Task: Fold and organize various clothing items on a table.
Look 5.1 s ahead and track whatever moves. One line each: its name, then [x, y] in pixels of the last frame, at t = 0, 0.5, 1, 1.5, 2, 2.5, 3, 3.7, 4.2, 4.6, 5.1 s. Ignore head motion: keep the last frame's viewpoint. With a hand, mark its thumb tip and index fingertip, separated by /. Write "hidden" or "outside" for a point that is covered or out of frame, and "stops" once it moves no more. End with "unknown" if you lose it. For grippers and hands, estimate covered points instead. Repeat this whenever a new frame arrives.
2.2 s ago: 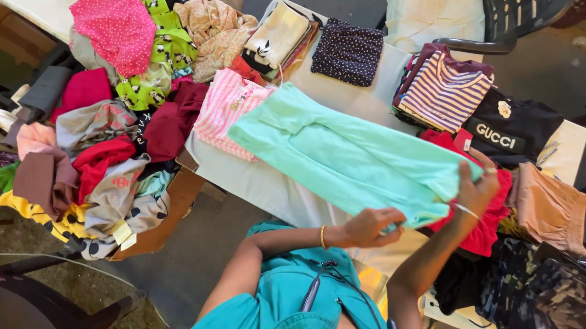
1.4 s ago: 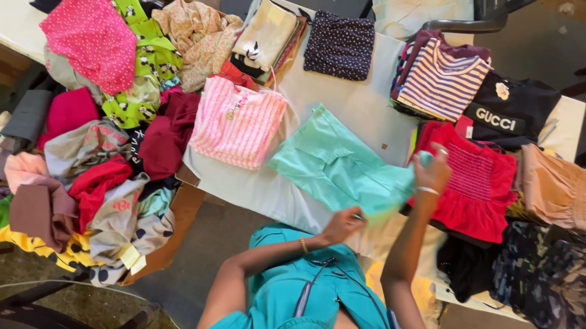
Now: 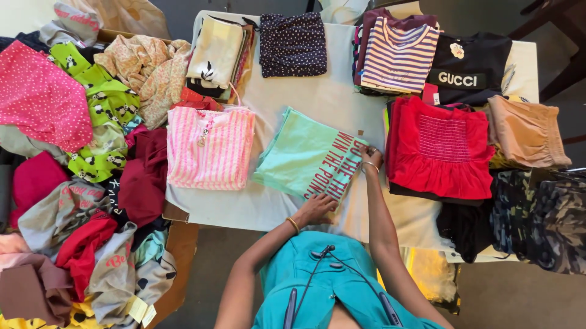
mint green Hooray Sports T-shirt: [309, 160] [310, 160] [320, 159] [332, 128] [300, 165] [301, 163] [351, 218] [499, 116] [438, 155] [437, 145] [469, 125]
left hand: [332, 223]/[335, 205] [309, 188]/[291, 166] [293, 148]/[300, 151] [278, 151]/[297, 148] [260, 187]/[265, 184] [272, 183]/[269, 181] [300, 220]/[305, 213] [455, 100]/[466, 93] [396, 184]/[399, 176] [413, 155]/[391, 135] [431, 100]/[426, 74]
right hand: [360, 143]/[363, 147] [340, 170]/[342, 169] [324, 172]/[325, 159] [314, 208]/[297, 194] [328, 199]/[338, 188] [328, 194]/[333, 191] [420, 241]/[413, 240] outside [477, 207]/[476, 203] [479, 175]/[490, 176] [534, 115]/[543, 95]

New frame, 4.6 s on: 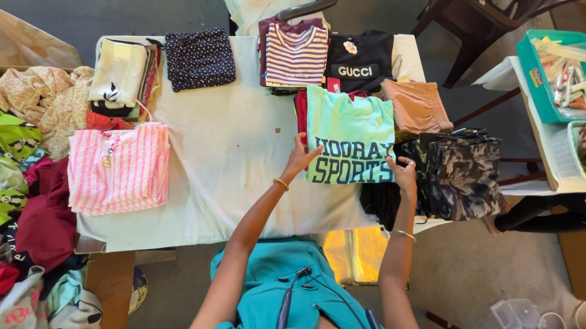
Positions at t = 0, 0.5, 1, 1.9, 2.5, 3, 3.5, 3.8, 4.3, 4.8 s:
mint green Hooray Sports T-shirt: [351, 137] [368, 115] [349, 146] [343, 147] [342, 146] [341, 148] [340, 149] [350, 149] [354, 154] [354, 154]
left hand: [322, 147]/[304, 133] [328, 96]/[321, 75] [314, 147]/[303, 135] [318, 120]/[299, 110] [303, 112]/[294, 106] [341, 124]/[326, 101] [334, 134]/[320, 111] [327, 189]/[307, 161] [302, 191]/[276, 167] [254, 218]/[227, 208]
right hand: [388, 158]/[400, 157] [407, 96]/[410, 78] [391, 164]/[399, 155] [378, 115]/[392, 115] [381, 106]/[399, 97] [358, 108]/[368, 97] [366, 114]/[378, 103] [369, 159]/[388, 145] [348, 206]/[372, 200] [356, 218]/[378, 210]

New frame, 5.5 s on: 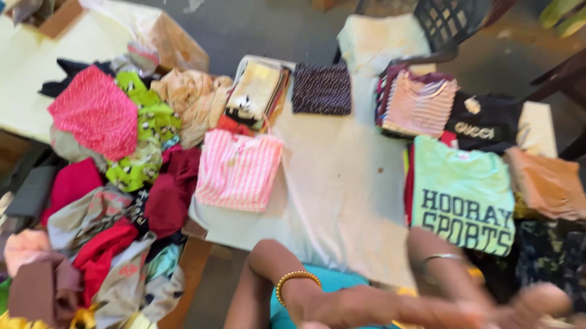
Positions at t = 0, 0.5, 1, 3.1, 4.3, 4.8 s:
red T-shirt with black lettering: [101, 254] [101, 254] [101, 254] hidden [421, 78] [327, 131]
left hand: outside/[458, 269] [310, 274]/[352, 156] [164, 229]/[114, 243] unknown

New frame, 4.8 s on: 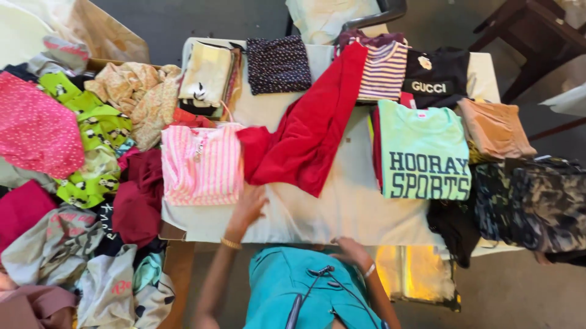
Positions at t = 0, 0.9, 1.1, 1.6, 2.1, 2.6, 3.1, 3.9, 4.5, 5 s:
red T-shirt with black lettering: [307, 133] [298, 133] [270, 152] [292, 168] [262, 221] [275, 214] [309, 202] [299, 175] [330, 50] [287, 152]
left hand: [265, 212]/[268, 198] [283, 219]/[269, 189] [284, 207]/[278, 185] [272, 231]/[276, 218] [144, 241]/[143, 228] [207, 234]/[200, 228] [294, 226]/[306, 210] [218, 215]/[221, 206] unknown
right hand: [331, 253]/[334, 238] [291, 195]/[294, 190] [284, 212]/[286, 201] [316, 192]/[313, 182] [375, 216]/[384, 206] [372, 224]/[380, 208] [341, 201]/[341, 193] [396, 224]/[393, 209] [458, 102]/[459, 97] [380, 200]/[374, 193]

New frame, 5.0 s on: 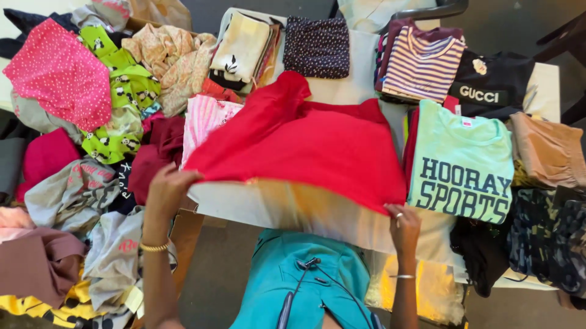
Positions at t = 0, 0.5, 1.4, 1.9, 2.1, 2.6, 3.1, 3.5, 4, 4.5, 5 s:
red T-shirt with black lettering: [307, 146] [296, 161] [299, 152] [299, 150] [307, 152] [306, 163] [309, 151] [309, 152] [304, 159] [301, 141] [299, 148]
left hand: [192, 179]/[200, 174] [203, 197]/[209, 191] [218, 172]/[204, 157] [220, 161]/[208, 146] [259, 108]/[261, 99] [288, 101]/[294, 88] [284, 79]/[283, 79] [254, 139]/[250, 131] [257, 100]/[250, 89] [268, 88]/[268, 78] [328, 194]/[330, 181]
right hand: [394, 213]/[389, 205] [384, 231]/[383, 223] [383, 202]/[394, 189] [386, 197]/[395, 189] [381, 158]/[384, 148] [378, 143]/[373, 130] [404, 134]/[403, 131] [395, 167]/[394, 162] [382, 152]/[384, 140] [386, 138]/[389, 131] [369, 179]/[393, 183]

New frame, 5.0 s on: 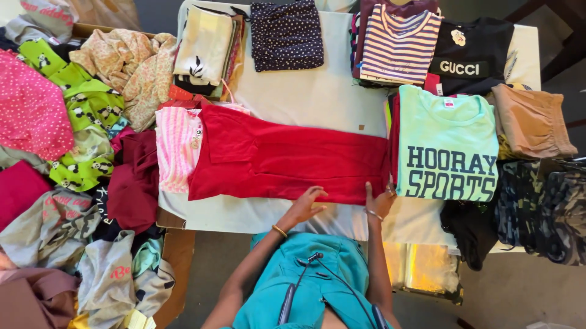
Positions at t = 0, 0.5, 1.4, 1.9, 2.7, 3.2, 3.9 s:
red T-shirt with black lettering: [288, 160] [292, 160] [248, 157] [251, 156] [249, 154] [240, 150] [307, 158]
left hand: [325, 208]/[325, 193] [304, 202]/[301, 192] [263, 171]/[232, 157] [243, 189]/[235, 177] [233, 201]/[227, 181] [255, 161]/[219, 151] [240, 154]/[273, 146]
right hand: [366, 183]/[391, 184] [373, 166]/[394, 166] [263, 165]/[260, 156] [251, 134]/[253, 117] [286, 154]/[307, 140] [279, 161]/[279, 157] [279, 232]/[272, 214]

